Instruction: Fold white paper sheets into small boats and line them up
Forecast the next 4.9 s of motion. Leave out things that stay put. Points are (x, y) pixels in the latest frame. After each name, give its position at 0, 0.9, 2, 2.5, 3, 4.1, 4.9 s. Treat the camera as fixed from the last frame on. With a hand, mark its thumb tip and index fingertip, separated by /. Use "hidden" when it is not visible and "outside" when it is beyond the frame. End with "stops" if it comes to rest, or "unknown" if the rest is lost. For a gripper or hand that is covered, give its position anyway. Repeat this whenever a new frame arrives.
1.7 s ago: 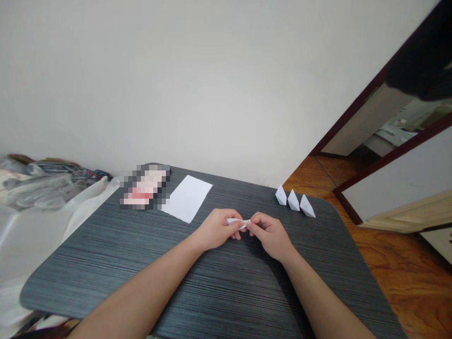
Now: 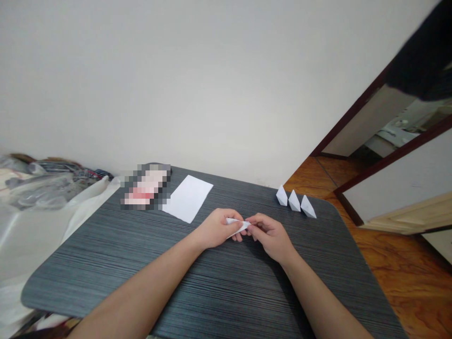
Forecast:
folded white paper: (240, 224) (237, 226) (237, 226) (237, 226) (238, 222) (246, 212) (247, 211)
left hand: (247, 224)/(246, 229) (246, 224)/(245, 229) (244, 227)/(246, 231) (244, 227)/(245, 231) (245, 223)/(247, 223) (238, 211)/(242, 216) (238, 209)/(242, 211)
right hand: (250, 227)/(246, 225) (251, 229)/(243, 229) (248, 229)/(248, 237) (248, 229)/(249, 237) (251, 226)/(250, 234) (259, 217)/(258, 228) (259, 216)/(258, 228)

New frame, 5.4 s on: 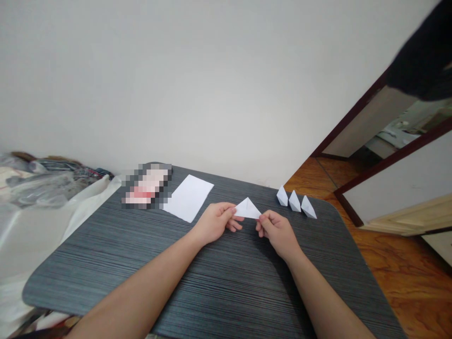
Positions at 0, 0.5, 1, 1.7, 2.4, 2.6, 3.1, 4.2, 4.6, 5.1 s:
folded white paper: (247, 210) (241, 223) (248, 225) (249, 231) (248, 221) (248, 221) (246, 218) (246, 216) (246, 220) (247, 222)
left hand: (239, 209)/(242, 211) (242, 216)/(244, 214) (245, 220)/(248, 221) (247, 223)/(255, 229) (250, 228)/(251, 211) (246, 224)/(249, 209) (243, 218)/(247, 206) (245, 218)/(246, 210) (244, 222)/(246, 221) (247, 225)/(247, 227)
right hand: (260, 215)/(259, 227) (256, 223)/(260, 233) (253, 227)/(253, 230) (251, 231)/(253, 226) (249, 228)/(246, 220) (253, 223)/(249, 214) (258, 221)/(247, 214) (259, 224)/(251, 221) (255, 222)/(252, 215) (251, 224)/(249, 223)

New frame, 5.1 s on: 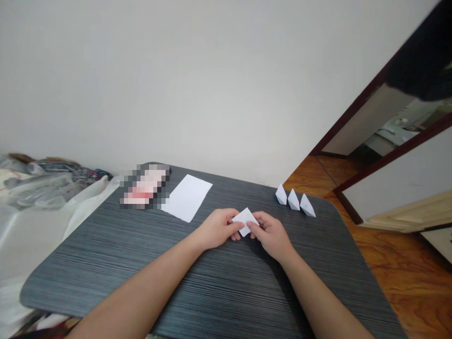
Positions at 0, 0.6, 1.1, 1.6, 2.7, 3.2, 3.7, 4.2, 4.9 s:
folded white paper: (245, 221) (245, 222) (244, 225) (246, 231) (245, 219) (244, 218) (245, 223) (246, 228) (243, 225)
left hand: (245, 225)/(246, 227) (246, 230)/(245, 230) (244, 231)/(244, 232) (247, 237)/(242, 240) (247, 225)/(247, 226) (247, 225)/(246, 226) (247, 226)/(246, 230) (246, 220)/(243, 235) (243, 215)/(241, 228)
right hand: (250, 224)/(247, 222) (248, 224)/(247, 225) (251, 223)/(248, 228) (251, 223)/(248, 228) (255, 219)/(253, 231) (254, 220)/(255, 233) (254, 221)/(256, 234) (251, 221)/(249, 228) (251, 221)/(252, 230)

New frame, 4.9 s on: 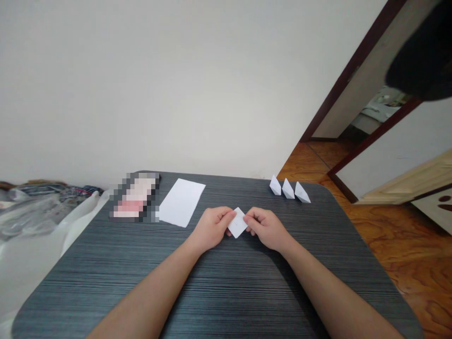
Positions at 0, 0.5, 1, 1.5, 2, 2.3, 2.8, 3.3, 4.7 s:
folded white paper: (237, 222) (235, 214) (238, 212) (238, 212) (237, 215) (236, 218) (235, 229) (240, 216) (233, 219)
left hand: (236, 212)/(236, 226) (232, 211)/(235, 223) (239, 219)/(239, 217) (241, 221)/(241, 212) (237, 215)/(239, 218) (233, 211)/(236, 224) (235, 214)/(235, 225) (234, 211)/(237, 220) (231, 210)/(233, 218)
right hand: (246, 218)/(248, 226) (243, 214)/(245, 225) (242, 217)/(243, 225) (241, 218)/(243, 225) (245, 214)/(249, 229) (244, 215)/(246, 228) (241, 222)/(243, 233) (248, 213)/(250, 226) (243, 224)/(240, 212)

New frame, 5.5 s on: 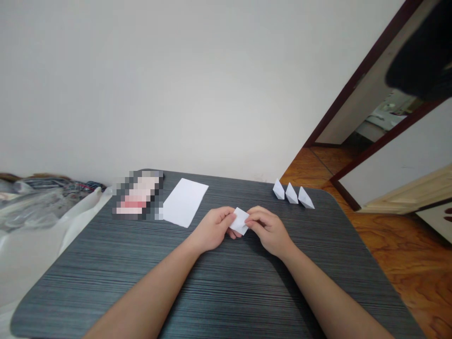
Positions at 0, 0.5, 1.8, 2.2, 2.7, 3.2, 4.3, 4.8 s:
right hand: (249, 222)/(246, 225) (249, 218)/(249, 224) (249, 220)/(248, 215) (249, 218)/(248, 226) (249, 219)/(247, 227) (252, 217)/(250, 230) stops

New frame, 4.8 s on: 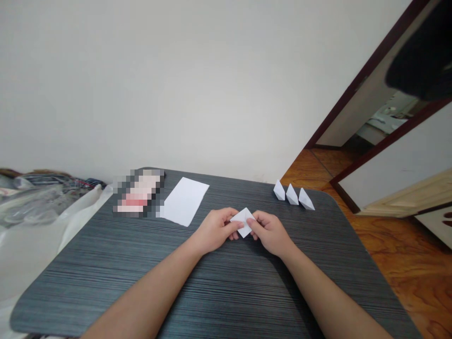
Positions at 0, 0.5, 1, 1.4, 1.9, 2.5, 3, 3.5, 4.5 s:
left hand: (244, 223)/(243, 224) (241, 219)/(241, 230) (240, 218)/(241, 223) (237, 215)/(236, 228) (239, 215)/(239, 230) (241, 220)/(240, 233) (242, 220)/(240, 230) (243, 221)/(241, 231) (238, 212)/(241, 222)

